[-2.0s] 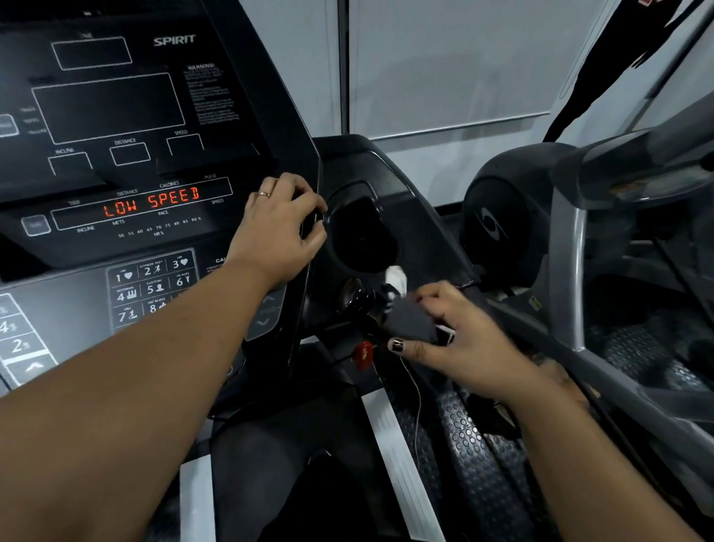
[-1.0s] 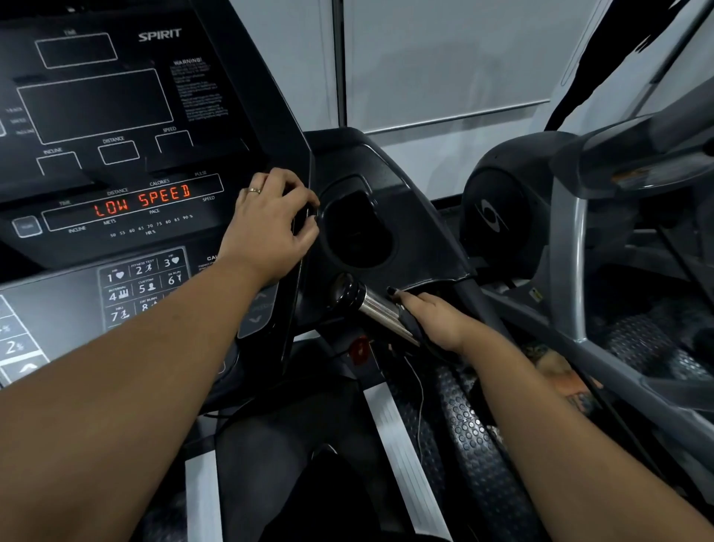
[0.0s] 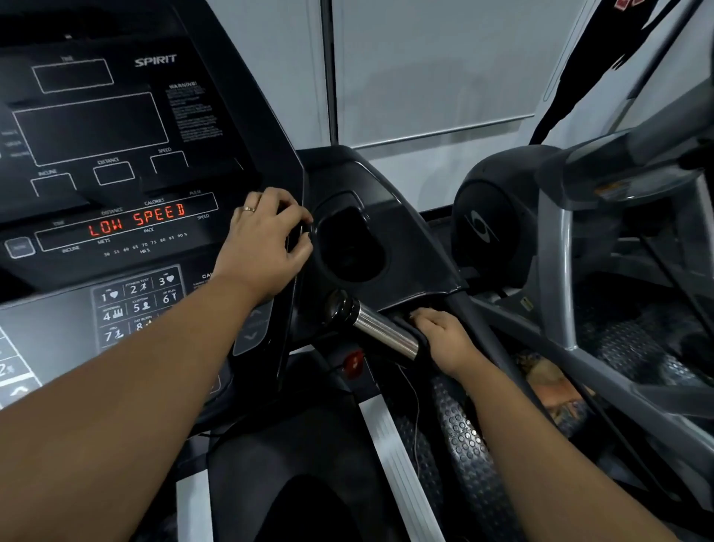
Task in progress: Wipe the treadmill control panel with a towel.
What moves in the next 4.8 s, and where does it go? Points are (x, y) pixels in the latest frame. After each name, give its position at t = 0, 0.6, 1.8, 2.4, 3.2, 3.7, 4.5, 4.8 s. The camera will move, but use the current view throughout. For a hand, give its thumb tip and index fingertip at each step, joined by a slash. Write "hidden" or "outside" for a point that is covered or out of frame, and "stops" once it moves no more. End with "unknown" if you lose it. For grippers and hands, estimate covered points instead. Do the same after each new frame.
black and white striped towel: (422, 333) hidden (371, 286) (334, 289) (326, 263) (343, 287) (336, 290) (369, 287)
left hand: (307, 233)/(308, 220) (304, 234)/(307, 223) (247, 228)/(259, 219) (258, 225)/(262, 214) stops
right hand: (413, 317)/(400, 331) (410, 306)/(401, 338) (349, 305)/(344, 276) (313, 263)/(320, 243) (312, 271)/(325, 236) (338, 309)/(328, 261) (324, 306)/(330, 269) (365, 294)/(362, 276)

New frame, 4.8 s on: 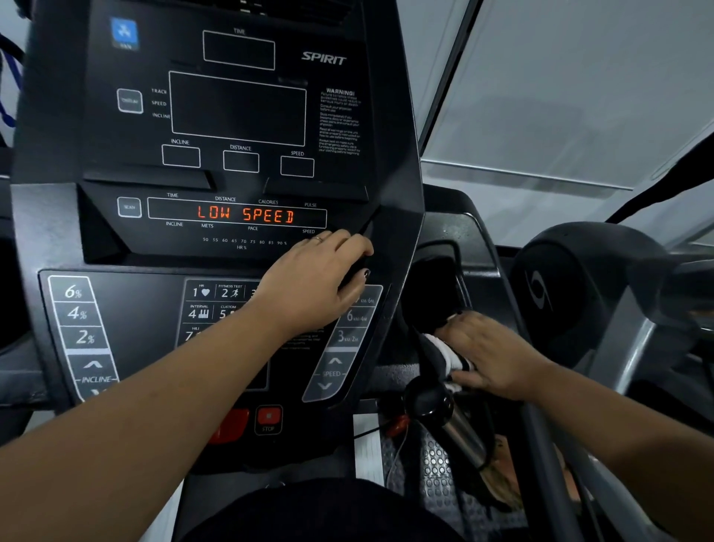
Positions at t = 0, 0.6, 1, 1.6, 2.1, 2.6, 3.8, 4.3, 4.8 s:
black and white striped towel: (442, 355) (451, 338) (468, 288) (438, 339) (405, 302) (406, 312) (428, 350) (411, 294) (433, 349)
right hand: (440, 366)/(435, 336) (449, 363)/(440, 324) (453, 311)/(482, 264) (432, 349)/(433, 341) (410, 324)/(409, 306) (404, 319)/(406, 330) (408, 306)/(407, 341) (409, 295)/(389, 299) (416, 326)/(418, 342)

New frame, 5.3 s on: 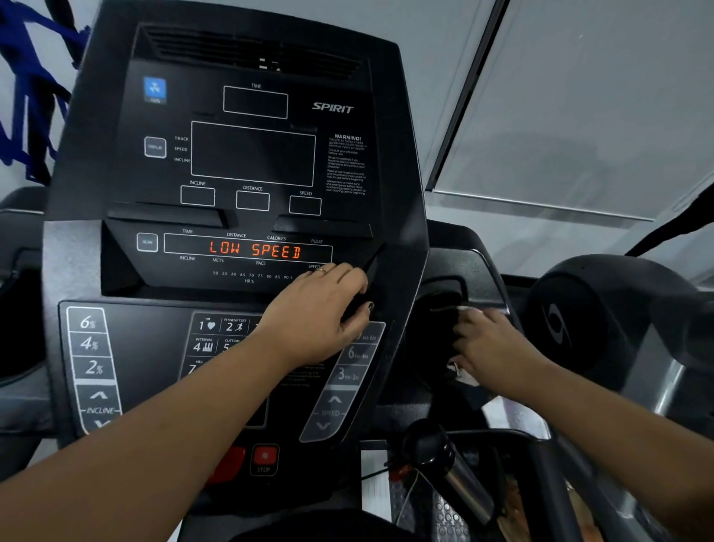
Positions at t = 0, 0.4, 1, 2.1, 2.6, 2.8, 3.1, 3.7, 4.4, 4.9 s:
black and white striped towel: (460, 363) (475, 316) (449, 275) (461, 260) (478, 274) (459, 254) (440, 272) (413, 334) (423, 388) (414, 337)
right hand: (459, 365)/(477, 366) (468, 346)/(468, 325) (464, 314)/(451, 278) (453, 309)/(451, 256) (458, 312)/(478, 263) (442, 300)/(449, 243) (425, 327)/(423, 267) (413, 326)/(393, 334) (426, 356)/(431, 380) (405, 323)/(388, 342)

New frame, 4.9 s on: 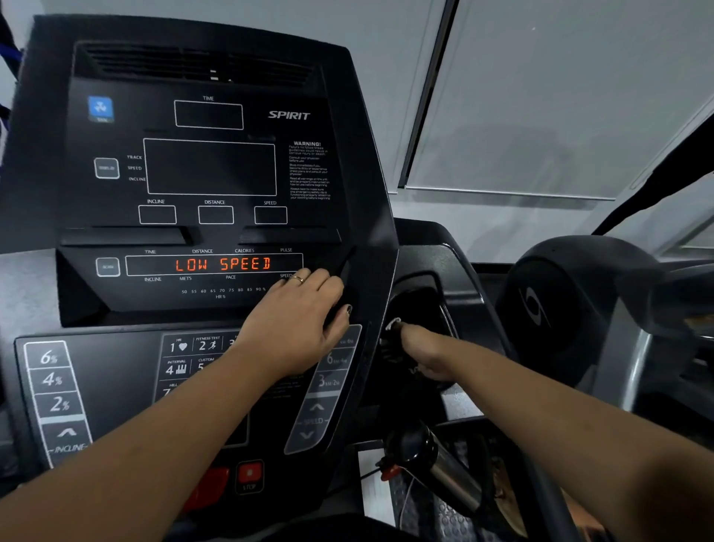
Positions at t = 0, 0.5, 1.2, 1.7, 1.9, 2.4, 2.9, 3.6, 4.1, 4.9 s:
black and white striped towel: (394, 335) (393, 333) (410, 362) (402, 358) (399, 357) (406, 388) (390, 321) (448, 379) (445, 357) (398, 381)
right hand: (384, 323)/(369, 343) (405, 366)/(396, 327) (408, 345)/(408, 336) (407, 355)/(404, 350) (401, 358)/(406, 359) (374, 373)/(393, 354) (377, 321)/(382, 328) (428, 378)/(436, 366) (427, 354)/(435, 357) (391, 366)/(401, 369)

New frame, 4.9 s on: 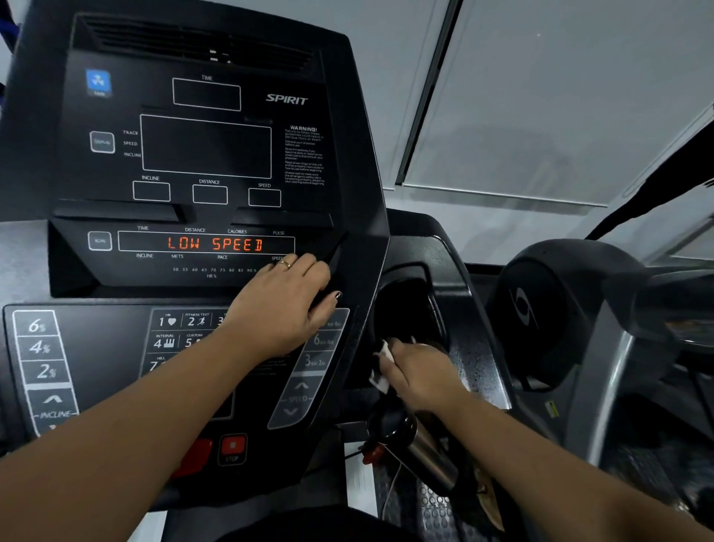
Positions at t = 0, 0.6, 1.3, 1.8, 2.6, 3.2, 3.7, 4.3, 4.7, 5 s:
black and white striped towel: (384, 367) (446, 335) (376, 314) (385, 359) hidden hidden (417, 359) (381, 300) (373, 322) (384, 286)
right hand: (377, 351)/(387, 356) (421, 352)/(418, 326) (373, 306)/(368, 318) (374, 332)/(382, 376) (400, 341)/(383, 321) (405, 346)/(391, 322) (404, 354)/(408, 362) (372, 303)/(355, 303) (375, 323)/(358, 318) (379, 285)/(365, 303)

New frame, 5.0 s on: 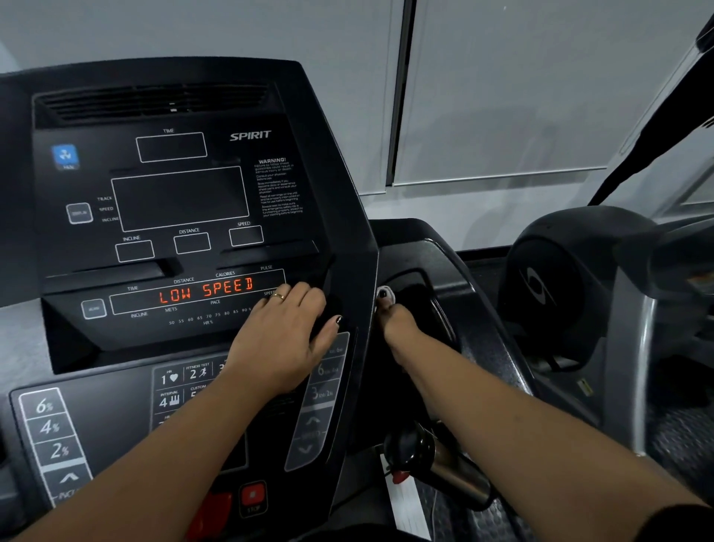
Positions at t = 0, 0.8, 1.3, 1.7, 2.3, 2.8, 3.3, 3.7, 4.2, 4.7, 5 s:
black and white striped towel: (385, 298) (382, 310) (401, 287) (420, 276) (424, 347) (433, 322) (408, 374) (434, 311) (438, 342) (442, 376) (392, 335)
right hand: (379, 298)/(369, 318) (382, 318)/(384, 326) (411, 273)/(393, 298) (433, 264)/(414, 280) (419, 361)/(433, 372) (442, 343)/(449, 333) (412, 370)/(429, 380) (436, 356)/(414, 345) (418, 350)/(399, 341) (409, 354)/(414, 357) (385, 342)/(382, 365)

